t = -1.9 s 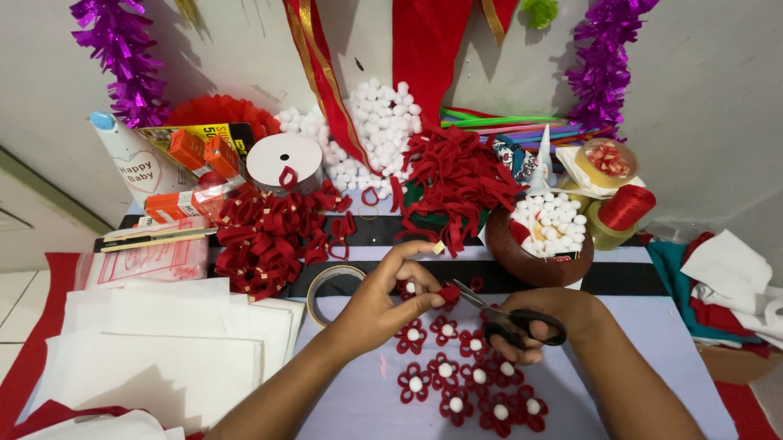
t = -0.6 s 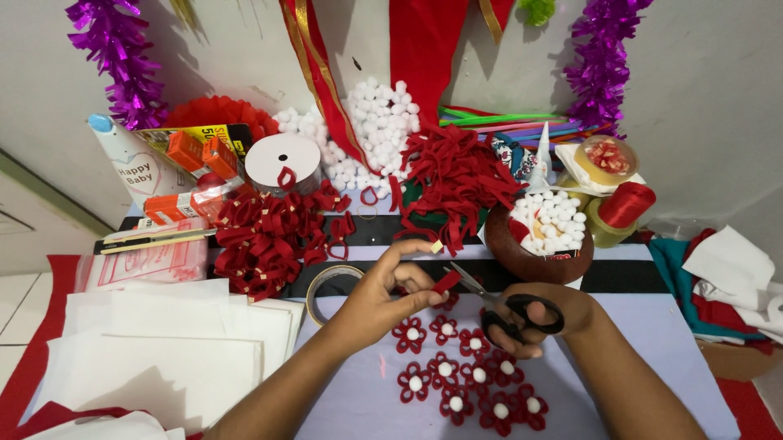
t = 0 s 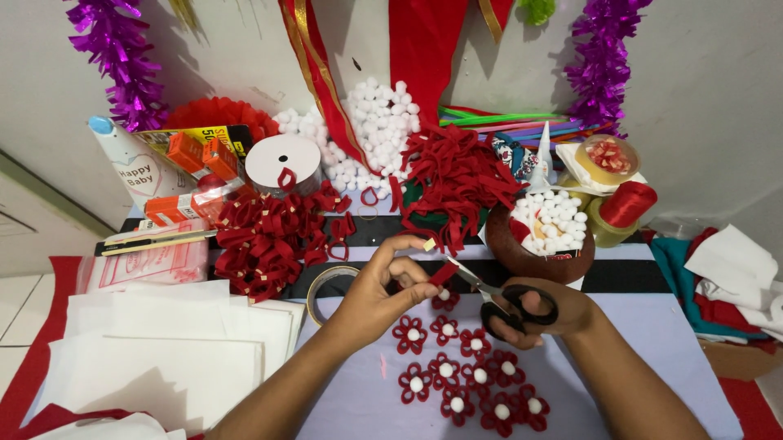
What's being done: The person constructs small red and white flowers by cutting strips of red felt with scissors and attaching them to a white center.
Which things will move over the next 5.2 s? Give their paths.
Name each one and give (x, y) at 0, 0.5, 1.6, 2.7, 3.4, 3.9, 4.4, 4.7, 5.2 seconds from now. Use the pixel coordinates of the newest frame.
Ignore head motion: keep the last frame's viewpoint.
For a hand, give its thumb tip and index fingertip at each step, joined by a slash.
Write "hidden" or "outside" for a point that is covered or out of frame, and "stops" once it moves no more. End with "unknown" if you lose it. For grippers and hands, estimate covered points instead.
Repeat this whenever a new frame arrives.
black-handled scissors: (502, 301) (529, 290) (617, 335) (579, 336) stops
short red felt strip: (443, 274) (439, 276) (455, 275) (461, 303) (573, 307) (587, 321) (585, 317) (581, 315) (584, 337)
short red felt strip: hidden hidden hidden hidden (565, 311) (571, 318) (572, 312) (554, 318) (550, 330)
small piece of yellowish tape: (428, 244) (425, 245) (441, 246) (458, 261) (439, 248) stops
left hand: (437, 292)/(426, 244) (428, 289)/(423, 248) (441, 289)/(440, 249) (454, 315)/(458, 263) (438, 288)/(438, 251) stops
right hand: (537, 294)/(512, 341) (523, 298)/(498, 303) (634, 358)/(635, 353) (467, 299)/(464, 311) (591, 306)/(575, 304) (579, 302)/(597, 316) (586, 307)/(598, 312) (577, 317)/(566, 314) (577, 344)/(559, 328)

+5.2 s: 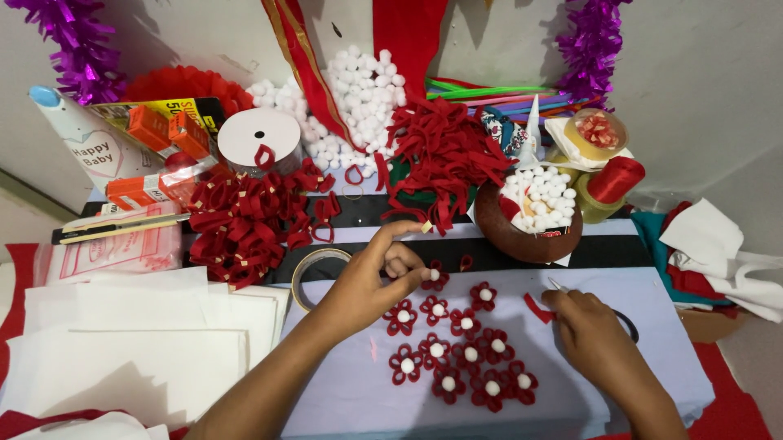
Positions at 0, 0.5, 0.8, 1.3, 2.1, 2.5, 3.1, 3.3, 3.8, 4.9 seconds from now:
short red felt strip: (567, 313) (570, 335) (497, 288) (435, 278) (435, 266) (435, 267) (434, 273) (433, 273) (432, 279) (433, 281)
small piece of yellowish tape: (427, 227) (429, 230) (432, 235) (433, 241) (429, 246) (427, 244) (427, 243) (427, 244) (429, 245) (444, 245)
left hand: (426, 275)/(426, 229) (428, 277)/(431, 233) (427, 278)/(432, 235) (422, 281)/(431, 242) (429, 284)/(425, 246) (428, 281)/(424, 244) (430, 284)/(423, 243) (430, 284)/(423, 243) (433, 284)/(426, 243) (434, 290)/(430, 243)
right hand: (560, 320)/(543, 305) (573, 342)/(539, 307) (516, 285)/(503, 278) (448, 272)/(446, 263) (447, 261)/(442, 252) (445, 263)/(435, 257) (442, 270)/(435, 266) (442, 271)/(435, 267) (438, 275)/(434, 268) (450, 264)/(449, 246)

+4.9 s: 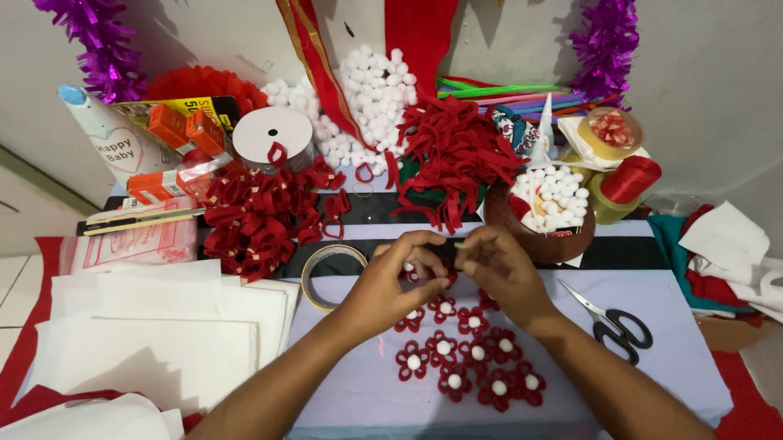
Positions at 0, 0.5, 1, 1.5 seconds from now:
left hand: (449, 287)/(445, 240) (450, 290)/(445, 249) (446, 282)/(445, 269) (447, 284)/(445, 270)
right hand: (465, 261)/(464, 243) (457, 276)/(470, 241) stops

